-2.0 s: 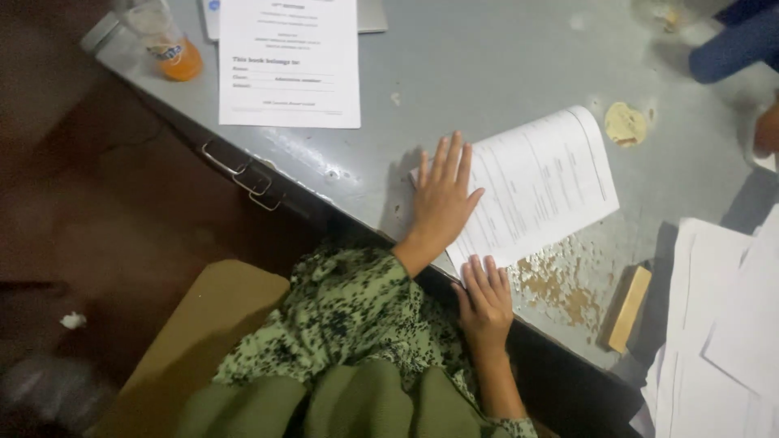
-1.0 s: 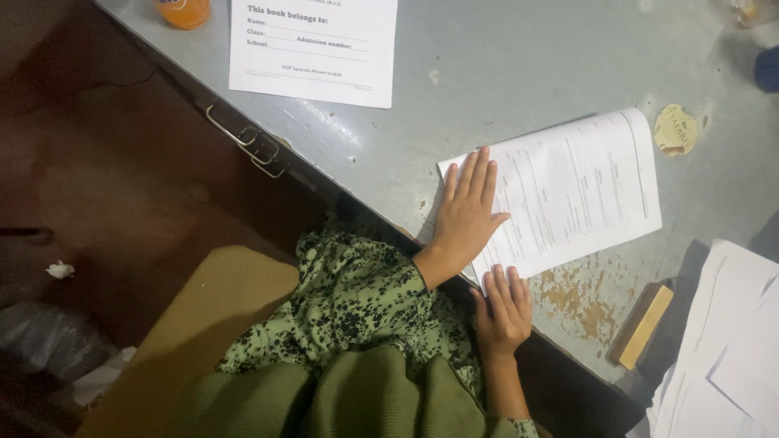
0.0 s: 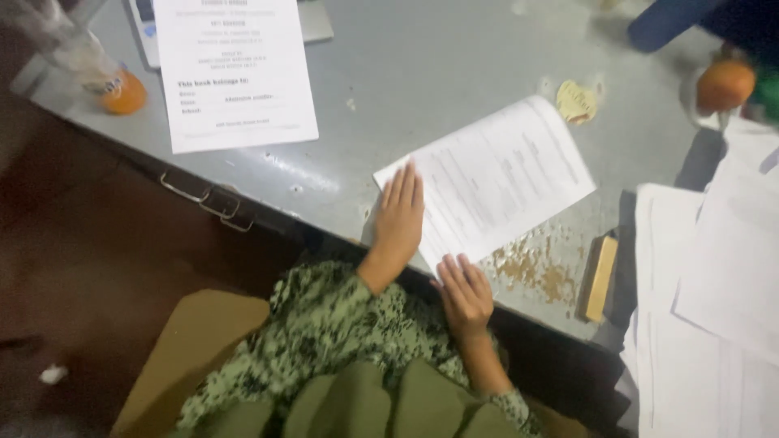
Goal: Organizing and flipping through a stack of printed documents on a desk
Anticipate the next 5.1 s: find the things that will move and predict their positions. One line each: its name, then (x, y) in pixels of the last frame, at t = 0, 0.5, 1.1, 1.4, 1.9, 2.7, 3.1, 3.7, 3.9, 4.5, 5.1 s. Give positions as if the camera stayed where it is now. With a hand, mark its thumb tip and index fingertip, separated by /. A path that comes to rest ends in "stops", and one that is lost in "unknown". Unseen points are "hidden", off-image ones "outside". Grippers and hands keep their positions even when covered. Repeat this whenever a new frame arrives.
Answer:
folded white printed booklet: (489, 183) (489, 190) (492, 195) (493, 193) (495, 197) (498, 230) (490, 225) (479, 226) (468, 232) (478, 230) (497, 239)
small wooden block: (600, 279) (600, 279) (600, 279) (600, 279) (600, 279) (545, 219) (427, 193) (443, 181) (519, 151) (544, 164) (495, 248)
left hand: (425, 208)/(422, 178) (421, 201)/(414, 193) (420, 205)/(416, 171) (419, 207)/(415, 172) (429, 210)/(422, 172) (429, 246)/(421, 204) (427, 248)/(420, 204) (426, 248)/(420, 205) (425, 249)/(418, 206) (420, 252)/(417, 209) (431, 252)/(431, 209)
right hand: (432, 278)/(439, 266) (439, 279)/(443, 268) (453, 288)/(459, 277) (441, 301)/(456, 278) (472, 272)/(470, 267) (539, 245)/(545, 201) (433, 206)/(420, 181) (454, 194)/(455, 180) (509, 160)/(514, 145) (544, 152)/(539, 156) (487, 241)/(480, 237)

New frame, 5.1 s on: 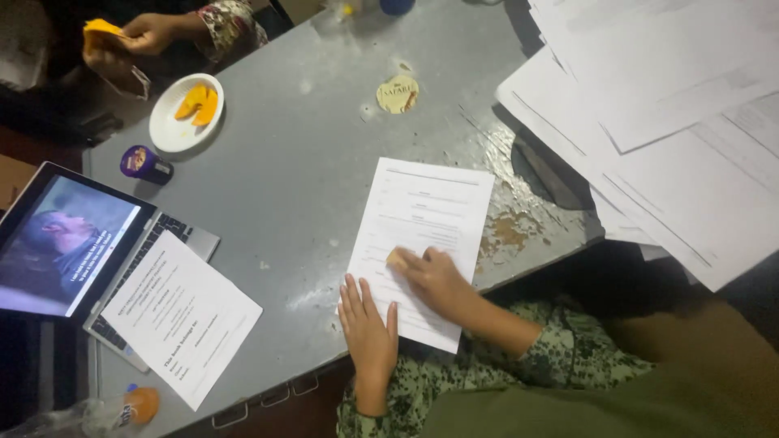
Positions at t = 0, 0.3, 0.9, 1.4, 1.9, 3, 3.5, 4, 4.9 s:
folded white printed booklet: (420, 249) (414, 251) (415, 264) (344, 235) (364, 266) (374, 249) (367, 249) (364, 247) (362, 253)
small wooden block: (410, 268) (456, 178) (493, 152) (493, 160) (488, 158) (486, 167) stops
left hand: (394, 302)/(361, 277) (392, 305)/(357, 279) (405, 362)/(364, 311) (337, 342)/(348, 340) (372, 345)/(372, 345) (324, 295)/(304, 296) (315, 297)/(308, 304) (316, 298)/(309, 302) (317, 305)/(293, 300)
right hand: (404, 266)/(396, 269) (445, 187)/(435, 167) (498, 174)/(494, 158) (516, 184)/(514, 157) (509, 184)/(505, 163) (428, 281)/(423, 261) (416, 291)/(403, 280) (386, 332)/(367, 314) (390, 335)/(374, 316)

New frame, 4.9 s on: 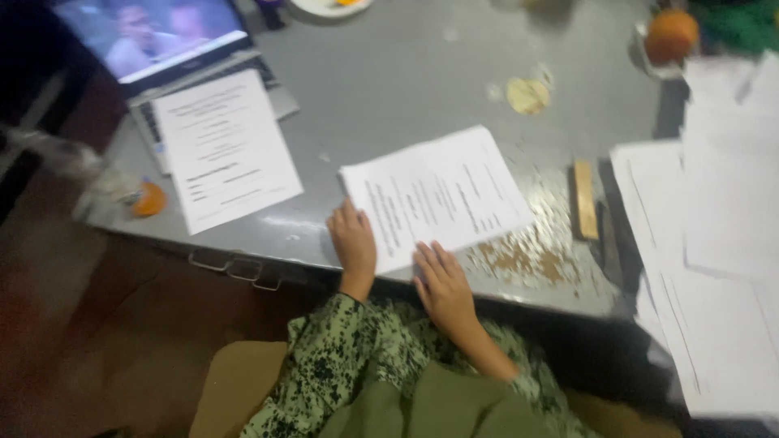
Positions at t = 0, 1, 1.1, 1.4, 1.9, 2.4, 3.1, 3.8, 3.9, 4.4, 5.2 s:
folded white printed booklet: (435, 197) (453, 199) stops
left hand: (362, 214)/(348, 196) (398, 275)/(398, 257) (397, 276)/(398, 255) (396, 275)/(396, 251) (403, 273)/(403, 255) (409, 270)/(411, 258) (414, 274)/(409, 265) (394, 255)/(382, 232) (396, 257)/(384, 232) (392, 252)/(376, 226) (415, 268)/(417, 244)
right hand: (413, 276)/(413, 252) (421, 266)/(413, 259) (420, 266)/(412, 259) (419, 265)/(413, 260) (422, 263)/(415, 258) (414, 256)/(411, 245) (415, 262)/(406, 245) (416, 264)/(406, 251) (415, 265)/(407, 251) (411, 262)/(404, 248) (434, 262)/(429, 238)

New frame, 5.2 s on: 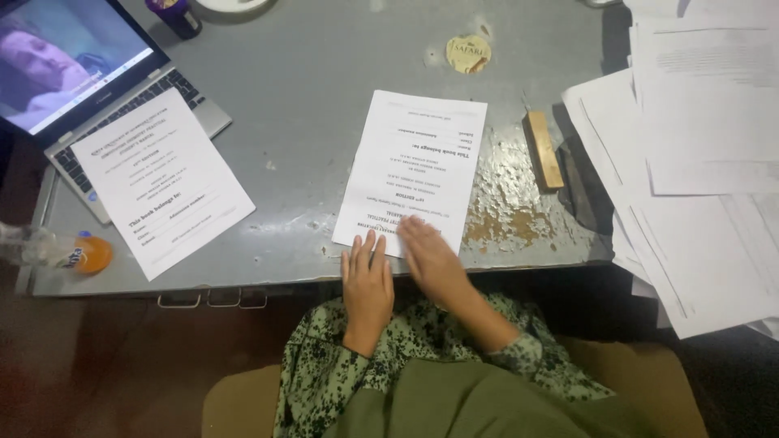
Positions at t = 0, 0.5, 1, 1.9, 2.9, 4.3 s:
folded white printed booklet: (413, 176) (410, 178) (413, 183) (397, 188) (395, 185) (396, 177)
small wooden block: (544, 150) (544, 150) (544, 150) (544, 150) (544, 150) (486, 146)
left hand: (389, 261)/(386, 236) (408, 259)/(384, 239) (397, 255)/(369, 234) (383, 218)/(344, 202) (390, 218)/(339, 204) (381, 217)/(336, 201)
right hand: (406, 250)/(396, 227) (439, 228)/(432, 205) (424, 241)/(421, 217) (446, 226)/(442, 211) (476, 194)/(481, 172) (466, 137)/(498, 105)

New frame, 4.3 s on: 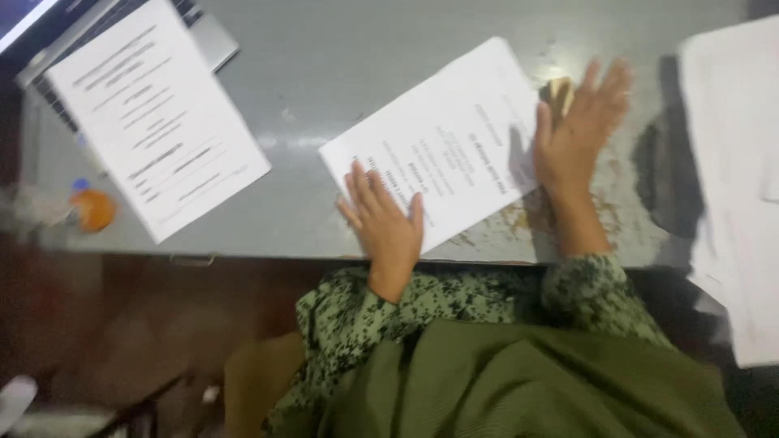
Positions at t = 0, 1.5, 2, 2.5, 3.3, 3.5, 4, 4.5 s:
folded white printed booklet: (441, 148) (441, 148) (439, 155) (442, 158) (462, 277) (455, 285) (334, 157) (139, 114)
small wooden block: (562, 119) (576, 115) (411, 201) (625, 113) (617, 121) stops
left hand: (417, 195)/(365, 171) (402, 194)/(367, 169) (393, 201)/(368, 176) (406, 202)/(369, 175) (404, 280)/(393, 241) (370, 262)/(365, 240) (139, 223)/(153, 216) (138, 205)/(145, 197)
right hand: (538, 103)/(592, 64) (544, 99)/(606, 65) (387, 201)/(408, 153) (615, 92)/(647, 73) (552, 258)/(533, 258) (540, 271)/(547, 256) (439, 175)/(458, 190) (210, 150)/(240, 131)

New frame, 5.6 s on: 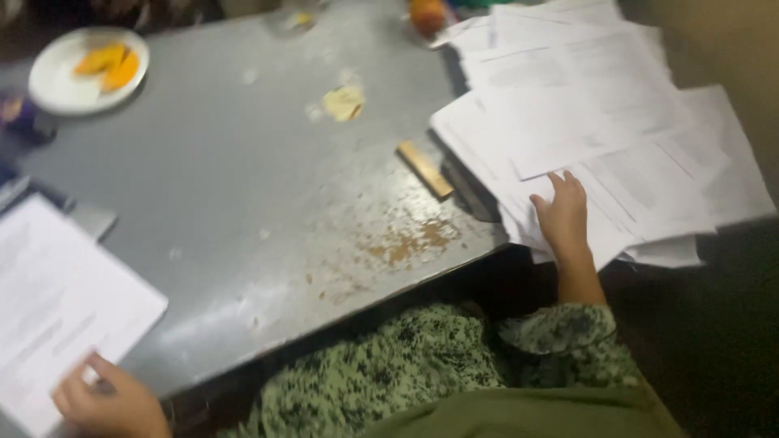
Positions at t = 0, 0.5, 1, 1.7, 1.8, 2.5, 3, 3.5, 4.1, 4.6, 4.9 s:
bunch of unfolded printed sheets: (572, 97) (589, 101) (524, 87) (312, 276) (315, 277) (325, 263) (324, 259) (328, 277) (319, 275) (310, 265) (323, 269)
left hand: (90, 359)/(90, 354) (209, 335)/(210, 325) (197, 346)/(210, 332) (299, 354)/(302, 346) (306, 356)/(309, 350) (308, 354)/(318, 351) (318, 353)/(324, 348) (343, 356)/(349, 351) (342, 353)/(322, 341) (330, 342)/(340, 345) (324, 337)/(330, 330)
right hand: (533, 198)/(549, 173) (550, 172)/(544, 151) (510, 177)/(490, 166) (460, 250)/(436, 246) (449, 265)/(429, 256) (400, 326)/(381, 308) (380, 341)/(368, 313) (370, 371)/(344, 350) (375, 335)/(356, 331) (368, 315)/(351, 308) (372, 263)/(355, 259)

